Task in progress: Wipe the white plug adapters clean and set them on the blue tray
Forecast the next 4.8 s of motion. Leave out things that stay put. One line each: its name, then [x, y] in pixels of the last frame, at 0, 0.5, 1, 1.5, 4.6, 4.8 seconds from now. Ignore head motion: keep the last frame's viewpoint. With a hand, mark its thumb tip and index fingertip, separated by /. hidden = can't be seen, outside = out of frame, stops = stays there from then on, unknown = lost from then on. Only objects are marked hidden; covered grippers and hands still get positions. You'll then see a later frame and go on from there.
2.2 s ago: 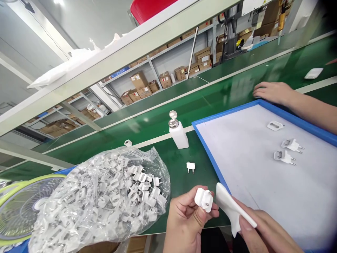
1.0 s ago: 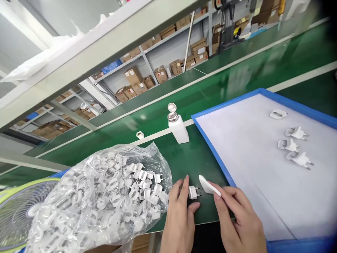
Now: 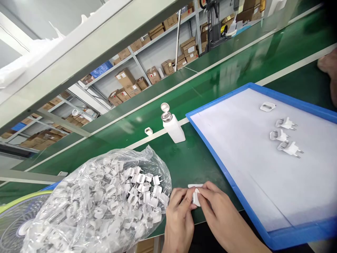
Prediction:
white wiping cloth: [196, 195] [206, 191] [201, 194] [191, 200] [233, 185] [200, 172]
white plug adapter: [191, 196] [200, 203] [193, 197] [181, 189] [266, 139] [266, 139]
left hand: [186, 200]/[202, 193] [196, 207]/[199, 192] [191, 201]/[193, 189] [182, 194]/[178, 183] [161, 182]/[161, 171] [165, 157]/[159, 147]
right hand: [200, 191]/[197, 207] [206, 185]/[204, 191] [201, 191]/[194, 194] [199, 219]/[182, 204] [228, 180]/[220, 181] [197, 164]/[195, 172]

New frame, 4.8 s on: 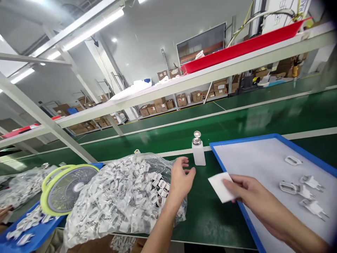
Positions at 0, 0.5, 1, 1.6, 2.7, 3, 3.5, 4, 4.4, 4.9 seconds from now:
white wiping cloth: [222, 187] [207, 135] [201, 136] [196, 137] [220, 200] [229, 219] [227, 211] [214, 217] [208, 206] [220, 215]
left hand: [192, 170]/[188, 161] [196, 158]/[197, 140] [195, 163]/[200, 142] [195, 168]/[200, 145] [184, 189]/[181, 184] [176, 187]/[182, 191] [205, 211]/[205, 193] [198, 212]/[209, 204] [199, 210]/[211, 204] [210, 210]/[209, 202]
right hand: [221, 179]/[217, 187] [203, 134]/[207, 134] [199, 136]/[202, 135] [197, 145]/[197, 142] [221, 196]/[219, 194] [233, 215]/[227, 214] [230, 225]/[225, 207] [217, 233]/[206, 214] [215, 212]/[204, 206] [218, 213]/[210, 216]

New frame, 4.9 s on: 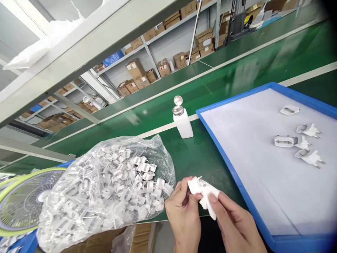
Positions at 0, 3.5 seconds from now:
white plug adapter: [195, 186] [206, 210]
left hand: [197, 190]/[196, 181] [218, 222]/[215, 204]

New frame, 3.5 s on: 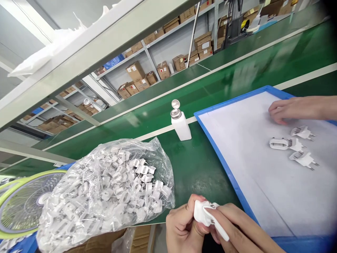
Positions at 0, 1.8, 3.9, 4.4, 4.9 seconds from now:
white plug adapter: [201, 212] [193, 200] [258, 130] stops
left hand: [212, 223]/[211, 205] [183, 206]/[186, 197] [153, 190]/[159, 188] [189, 189]/[203, 201] [201, 187]/[199, 176]

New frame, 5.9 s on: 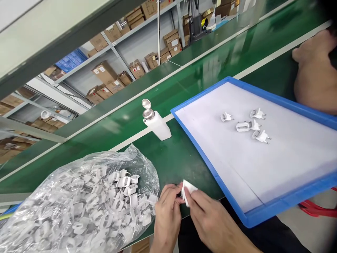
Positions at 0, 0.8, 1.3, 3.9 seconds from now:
white wiping cloth: [189, 191] [199, 209] [182, 216] hidden
white plug adapter: [182, 192] [182, 210] [175, 192] [228, 178]
left hand: [173, 196]/[185, 186] [180, 209]/[182, 202] [180, 196]/[181, 189] [242, 199]/[236, 174]
right hand: [195, 209]/[182, 190] [196, 199]/[191, 200] [193, 228]/[177, 212] unknown

